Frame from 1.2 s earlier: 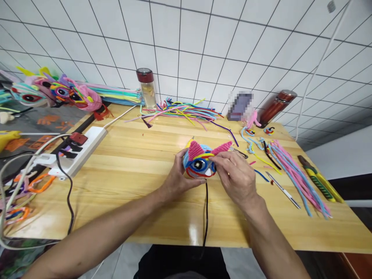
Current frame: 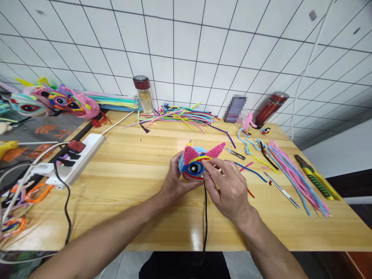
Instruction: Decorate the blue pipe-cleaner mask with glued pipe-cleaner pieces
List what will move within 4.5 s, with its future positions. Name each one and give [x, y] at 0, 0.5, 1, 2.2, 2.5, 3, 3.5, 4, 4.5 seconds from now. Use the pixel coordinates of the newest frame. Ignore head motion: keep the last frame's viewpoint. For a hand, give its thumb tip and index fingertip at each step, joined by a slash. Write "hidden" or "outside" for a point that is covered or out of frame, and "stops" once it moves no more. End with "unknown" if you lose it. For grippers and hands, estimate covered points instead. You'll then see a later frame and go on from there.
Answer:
right hand: [208, 173]/[202, 162] [206, 175]/[200, 162] [203, 176]/[200, 162] [201, 176]/[201, 160] [198, 177]/[199, 161] [199, 175]/[201, 162] [210, 175]/[220, 155] [198, 177]/[200, 161] [198, 175]/[199, 160]

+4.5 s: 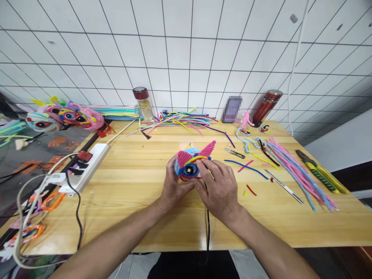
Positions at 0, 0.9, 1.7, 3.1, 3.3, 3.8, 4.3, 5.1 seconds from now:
blue pipe-cleaner mask with pink ears: [191, 165] [192, 163] [190, 164] [186, 162] [188, 161] [190, 164] [195, 162] [180, 151]
left hand: [198, 182]/[177, 157] [198, 180]/[178, 156] [197, 180]/[177, 157] [194, 177]/[174, 157] [195, 176]/[175, 156] [198, 183]/[176, 155] [201, 186]/[179, 153] [190, 167]/[173, 148]
right hand: [196, 176]/[196, 161] [192, 174]/[195, 160] [194, 174]/[196, 160] [188, 175]/[193, 159] [189, 175]/[194, 158] [194, 182]/[196, 163] [215, 192]/[223, 172] [214, 169]/[211, 160]

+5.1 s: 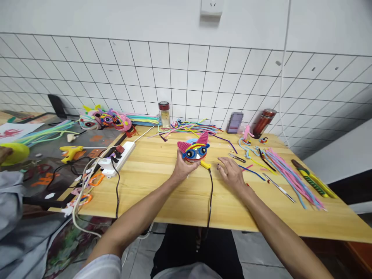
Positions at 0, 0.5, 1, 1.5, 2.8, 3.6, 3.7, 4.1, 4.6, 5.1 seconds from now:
blue pipe-cleaner mask with pink ears: [195, 150] [189, 147] [184, 146] stops
short yellow pipe-cleaner piece: [245, 190] [245, 190] [245, 190] [245, 190] [245, 190] [245, 190] [245, 190] [245, 190] [247, 189] [235, 172]
right hand: [219, 167]/[218, 160] [222, 169]/[219, 165] [219, 172]/[216, 167] [216, 175]/[212, 170] [229, 191]/[221, 189] [274, 161]/[270, 168] unknown

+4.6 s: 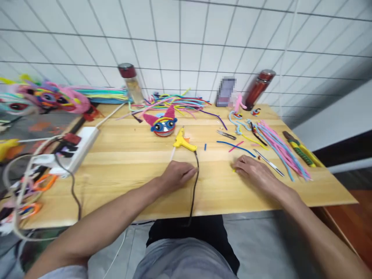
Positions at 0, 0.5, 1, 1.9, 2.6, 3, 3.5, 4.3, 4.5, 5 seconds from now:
short yellow pipe-cleaner piece: [234, 167] [222, 151] [217, 141] [213, 158] stops
short blue pipe-cleaner piece: [205, 146] [205, 146] [205, 146] [212, 143] [224, 159] stops
tiny dark red pipe-cleaner piece: [259, 157] [259, 157] [259, 157] [259, 157] [259, 157] [259, 157] [238, 155] [188, 150] [182, 150] [182, 147]
left hand: [194, 169]/[186, 178] [172, 143]/[173, 148] [175, 138]/[173, 140] [179, 148]/[179, 152] [179, 150]/[177, 152] [179, 149]/[176, 152] [183, 149]/[182, 154] [188, 158]/[186, 150] [184, 153]/[184, 150] [181, 149]/[181, 148]
right hand: [238, 167]/[233, 169] [222, 152]/[223, 153] [219, 141]/[214, 140] [214, 142]/[212, 144] [268, 133]/[266, 135] [260, 147]/[260, 147] [255, 155]/[258, 158] [188, 151]/[192, 145] [180, 149]/[186, 145] [186, 150]/[185, 151]

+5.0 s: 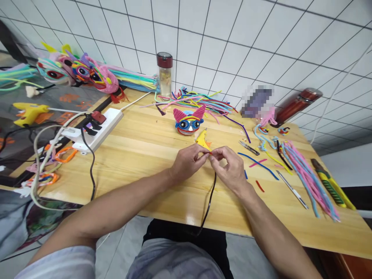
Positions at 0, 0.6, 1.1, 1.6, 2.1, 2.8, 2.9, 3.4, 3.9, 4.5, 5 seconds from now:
tiny dark red pipe-cleaner piece: [210, 153] [208, 153] [210, 153] [210, 153] [211, 154] [209, 152] [210, 152] [211, 153] [217, 137] [207, 128] [206, 130]
left hand: [208, 154]/[208, 153] [206, 154]/[207, 154] [207, 154]/[207, 153] [208, 154]/[208, 155] [209, 155]/[208, 154] [207, 153]/[206, 155] [208, 153]/[207, 153] [210, 154]/[208, 154] [196, 133]/[177, 119] [195, 129]/[180, 116] [197, 132]/[186, 117]
right hand: [212, 156]/[211, 157] [212, 154]/[209, 157] [214, 154]/[213, 158] [212, 154]/[211, 158] [212, 155]/[212, 158] [212, 154]/[212, 157] [213, 154]/[212, 157] [212, 155]/[212, 156] [222, 139]/[222, 141] [212, 130]/[211, 133] [208, 132]/[208, 134]

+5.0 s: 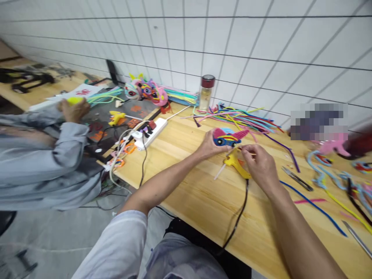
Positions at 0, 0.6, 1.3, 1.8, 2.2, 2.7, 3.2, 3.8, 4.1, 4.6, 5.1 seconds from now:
blue pipe-cleaner mask with pink ears: [227, 139] [228, 138] [234, 147] [233, 148] [232, 148] [230, 146] [233, 146] [235, 148] stops
left hand: [230, 148]/[219, 131] [230, 144]/[220, 131] [235, 154]/[230, 141] [239, 154]/[230, 140] [238, 153]/[227, 140] [233, 147]/[222, 134] [235, 150]/[225, 135] stops
right hand: [242, 150]/[242, 153] [238, 151]/[238, 154] [248, 150]/[245, 153] [246, 151]/[244, 154] [244, 154]/[241, 156] [246, 151]/[245, 150] [238, 150]/[248, 141] [240, 153]/[247, 144] [240, 153]/[246, 145] [240, 152]/[246, 145] [238, 152]/[243, 146]

